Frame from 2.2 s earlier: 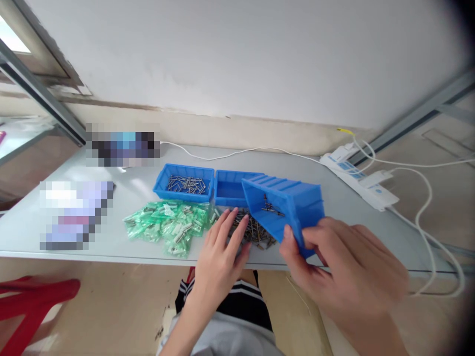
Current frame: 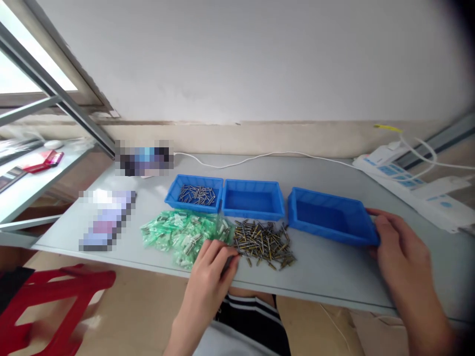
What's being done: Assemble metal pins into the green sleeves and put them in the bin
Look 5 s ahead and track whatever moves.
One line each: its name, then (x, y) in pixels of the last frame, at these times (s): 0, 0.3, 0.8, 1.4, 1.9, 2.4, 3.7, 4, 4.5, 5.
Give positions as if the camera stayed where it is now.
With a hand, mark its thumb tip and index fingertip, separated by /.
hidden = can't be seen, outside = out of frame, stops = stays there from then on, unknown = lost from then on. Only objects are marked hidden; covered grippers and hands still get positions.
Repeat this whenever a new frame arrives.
long blue plastic bin: (331, 217) (331, 218) (331, 218) (329, 213) (322, 210) (319, 209) (322, 212) stops
blue plastic bin: (195, 194) (195, 194) (195, 194) (195, 194) (195, 194) (195, 194) (263, 293) (271, 301) (272, 250) (270, 242)
bunch of silver pins: (197, 195) (197, 195) (197, 195) (197, 195) (197, 195) (197, 195) (246, 278) (252, 284) hidden hidden
left hand: (233, 256)/(240, 258) (230, 259)/(235, 261) (204, 269)/(210, 271) (245, 218)/(255, 204) (240, 218)/(254, 210) (232, 214)/(244, 202) (224, 301)/(226, 305) (229, 318)/(221, 264) (234, 257)/(220, 218) (246, 256)/(222, 215)
right hand: (373, 216)/(363, 212) (391, 220)/(383, 216) (320, 272)/(317, 259) (317, 235)/(303, 220) (318, 235)/(293, 218) (316, 234)/(298, 212) (291, 297)/(308, 284) (297, 301)/(302, 280) (282, 263)/(297, 238) (279, 256)/(297, 235)

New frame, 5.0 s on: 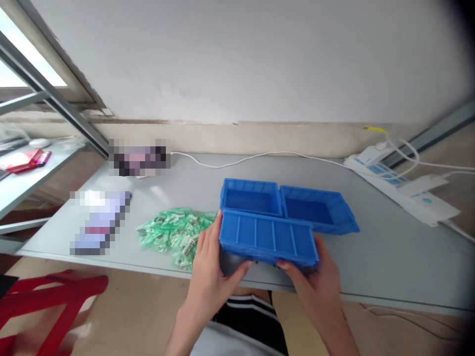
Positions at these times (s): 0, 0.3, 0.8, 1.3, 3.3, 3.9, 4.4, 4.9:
blue plastic bin: (268, 239) (265, 237) (268, 233) (270, 231) (291, 280) (217, 317) (154, 194) (187, 189)
left hand: (245, 254)/(222, 214) (242, 285)/(243, 276) (274, 287)/(280, 279) (265, 283)/(275, 277) (250, 294)/(260, 279) (202, 345)/(171, 260) (152, 220)/(120, 198) (179, 199)/(177, 179)
right hand: (278, 253)/(294, 232) (278, 252)/(292, 230) (282, 247)/(290, 228) (288, 241)/(289, 227) (313, 290)/(322, 274) (268, 329)/(255, 349) (368, 248)/(401, 229) (373, 147)/(366, 149)

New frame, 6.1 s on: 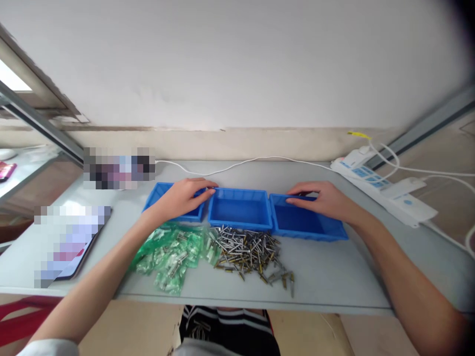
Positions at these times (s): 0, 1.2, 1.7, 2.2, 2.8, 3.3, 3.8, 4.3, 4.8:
single metal pin: (292, 284) (292, 284) (292, 284) (292, 284) (292, 284) (292, 284) (292, 284) (295, 277) (304, 261)
left hand: (215, 191)/(220, 188) (220, 197)/(220, 188) (220, 196)/(221, 189) (207, 178)/(212, 178) (128, 173)/(161, 173) (154, 287)/(177, 309) (162, 271)/(179, 289) (165, 281)/(182, 305) (163, 290)/(182, 309)
right hand: (286, 201)/(285, 199) (285, 196)/(274, 193) (289, 191)/(281, 192) (299, 182)/(294, 182) (398, 172)/(376, 165) (398, 275)/(383, 274) (322, 282)/(323, 278) (294, 280)/(298, 284) (301, 267)/(302, 266)

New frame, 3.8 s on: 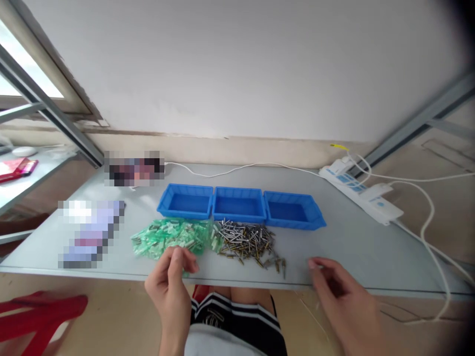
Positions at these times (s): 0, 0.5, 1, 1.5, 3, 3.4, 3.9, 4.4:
single metal pin: (284, 267) (286, 261) (293, 244) (210, 235) (233, 233) (224, 228) (290, 216) hidden
left hand: (180, 246)/(193, 262) (183, 254)/(195, 273) (182, 259)/(196, 276) (208, 241)/(212, 239) (228, 235)/(231, 237) (219, 231)/(223, 232) (231, 228)/(232, 228) (170, 227)/(169, 225)
right hand: (307, 263)/(309, 263) (285, 264)/(289, 270) (290, 249)/(292, 251) (214, 238)/(213, 239) (237, 238)/(231, 232) (227, 230)/(223, 230) (290, 218)/(289, 216) (278, 231)/(274, 230)

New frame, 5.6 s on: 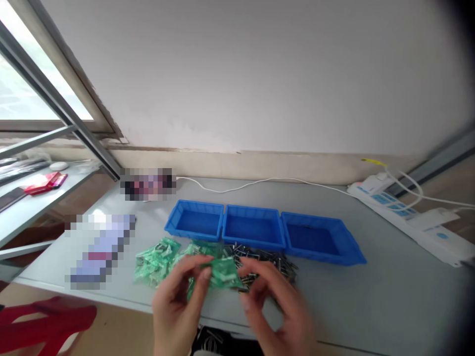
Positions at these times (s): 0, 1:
small green bag of sleeves: (220, 272) (255, 275)
left hand: (205, 265)/(202, 259) (237, 263)/(241, 262)
right hand: (250, 286)/(245, 273) (276, 273)/(261, 265)

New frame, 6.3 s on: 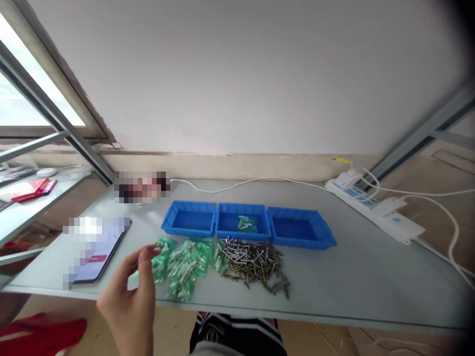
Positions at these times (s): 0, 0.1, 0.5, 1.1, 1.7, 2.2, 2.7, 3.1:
small green bag of sleeves: (163, 252) (163, 252) (155, 255) (146, 257) (219, 264) (236, 273) (232, 266) (237, 261)
left hand: (149, 250)/(153, 250) (141, 251)/(143, 249) (156, 260)/(151, 245) (143, 256)/(141, 255) (210, 267)/(206, 280) (226, 270)/(214, 298) (220, 263)/(209, 292) (224, 257)/(221, 270)

